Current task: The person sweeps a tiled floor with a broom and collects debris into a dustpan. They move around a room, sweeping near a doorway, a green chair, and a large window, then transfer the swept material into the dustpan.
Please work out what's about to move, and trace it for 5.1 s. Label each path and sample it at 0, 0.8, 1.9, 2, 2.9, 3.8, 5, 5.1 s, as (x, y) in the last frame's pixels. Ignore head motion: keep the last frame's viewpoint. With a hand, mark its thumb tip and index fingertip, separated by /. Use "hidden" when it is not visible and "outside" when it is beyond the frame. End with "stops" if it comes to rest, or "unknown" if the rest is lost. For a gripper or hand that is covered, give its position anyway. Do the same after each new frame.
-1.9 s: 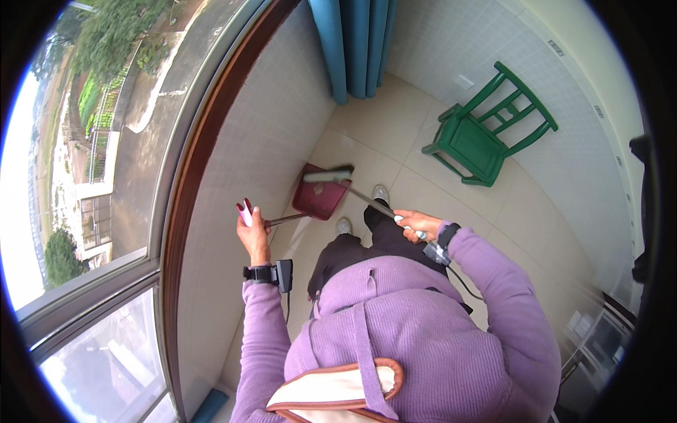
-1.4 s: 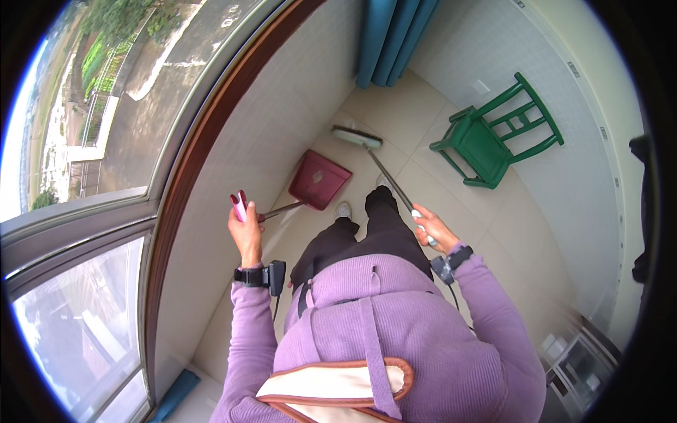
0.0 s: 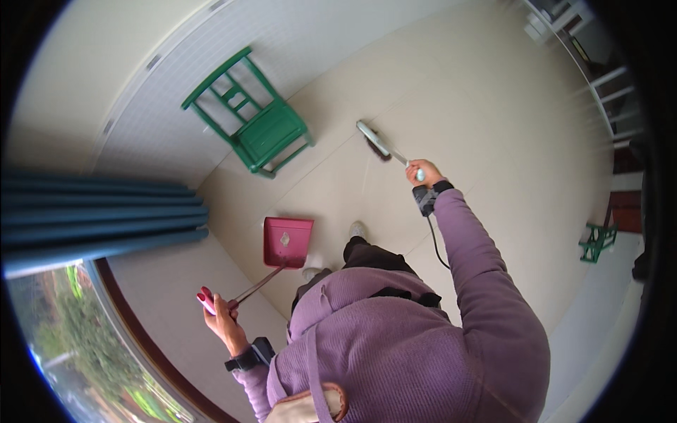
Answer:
pale green long-handled broom: (394, 153) (463, 202) (428, 32) (433, 29) (418, 24) (402, 38) (398, 35) (391, 32)
pink long-handled dustpan: (286, 250) (386, 83) (375, 24) (378, 23) (382, 25) (376, 23) stops
left hand: (216, 295)/(216, 298) (312, 92)/(307, 100) (350, 21)/(343, 29) (355, 22)/(348, 29) (355, 21)/(351, 27) (351, 13)/(346, 20) (363, 27)/(361, 36) (362, 32)/(361, 42)
right hand: (410, 162)/(411, 165) (464, 204)/(468, 207) (436, 46)/(437, 49) (438, 41)/(441, 43) (435, 36)/(434, 37) (433, 50)/(428, 51) (441, 43)/(432, 46) (429, 43)/(421, 42)

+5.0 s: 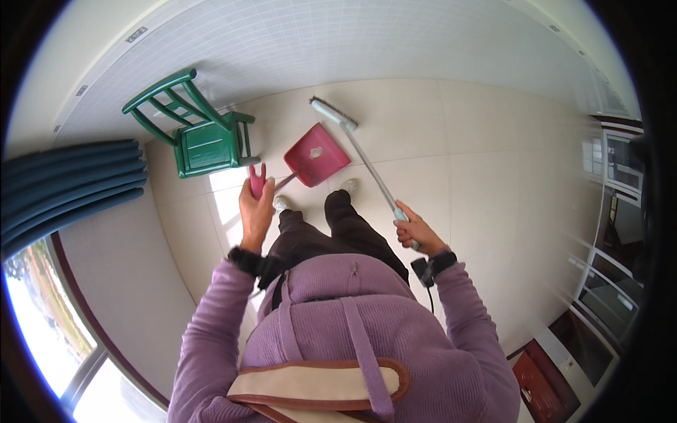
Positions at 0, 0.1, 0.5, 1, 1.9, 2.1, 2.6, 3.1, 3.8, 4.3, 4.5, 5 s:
pale green long-handled broom: (365, 161) (364, 146) (350, 158) (351, 165) (306, 131) (326, 133) (404, 185) (473, 168) (438, 155) (469, 245) (450, 282) (492, 291)
pink long-handled dustpan: (311, 162) (306, 168) (292, 177) (292, 174) (298, 174) (315, 174) (346, 168) (423, 118) (417, 102) (428, 115) (445, 134) (533, 204)
left hand: (271, 179)/(267, 184) (260, 192)/(258, 197) (255, 191)/(256, 198) (261, 178)/(260, 183) (253, 178)/(252, 181) (244, 176)/(244, 182) (289, 146)/(283, 150) (393, 97)/(378, 99) (411, 62)/(402, 58) (423, 65)/(421, 49) (451, 77)/(446, 68) (543, 164)/(541, 148)
right hand: (396, 225)/(396, 204) (387, 207)/(391, 185) (371, 211)/(375, 191) (401, 225)/(395, 210) (332, 180)/(330, 159) (355, 181)/(351, 161) (420, 251)/(420, 238) (459, 186)/(457, 181) (428, 210)/(423, 207) (443, 235)/(442, 241) (442, 259)/(443, 263) (490, 281)/(490, 280)

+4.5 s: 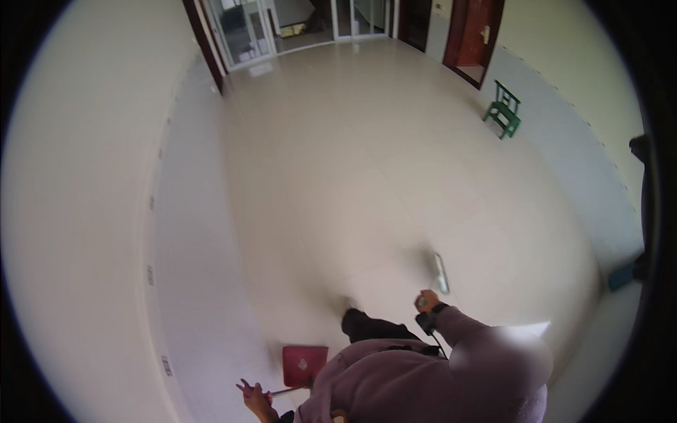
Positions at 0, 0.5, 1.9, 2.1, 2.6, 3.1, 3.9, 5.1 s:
pale green long-handled broom: (437, 283) (436, 239) (350, 146) (336, 119) (307, 106) (324, 110) (264, 89) (240, 102)
pink long-handled dustpan: (303, 371) (332, 265) (268, 147) (273, 135) (260, 129) (239, 110) (232, 96) (223, 98)
left hand: (256, 384)/(250, 382) (289, 306)/(274, 304) (234, 153)/(232, 159) (237, 143)/(236, 148) (227, 133)/(226, 137) (215, 117)/(214, 119) (222, 99)/(221, 102) (221, 96)/(220, 100)
right hand: (416, 303)/(419, 300) (426, 251)/(425, 251) (347, 144)/(348, 144) (333, 125)/(334, 124) (316, 108)/(316, 108) (318, 118)/(319, 116) (270, 89)/(272, 88) (249, 97)/(252, 99)

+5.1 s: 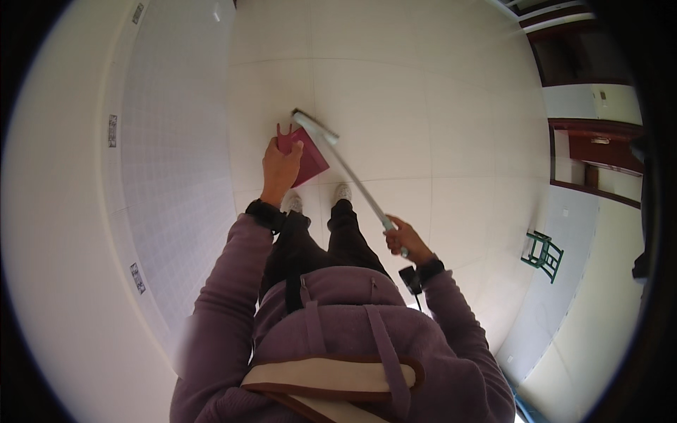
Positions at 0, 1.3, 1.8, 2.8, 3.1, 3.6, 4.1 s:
pale green long-handled broom: (346, 169) (415, 177) (455, 225) outside outside outside outside
pink long-handled dustpan: (306, 161) (328, 158) (363, 141) outside outside outside outside
left hand: (300, 143)/(291, 146) (291, 146)/(285, 147) (292, 123)/(284, 125) (455, 6)/(445, 11) (468, 9)/(460, 15) outside/(466, 5) outside
right hand: (385, 233)/(382, 218) (414, 223)/(413, 221) (457, 221)/(458, 226) (453, 20)/(445, 20) (459, 14)/(452, 16) (465, 17)/(462, 18) outside

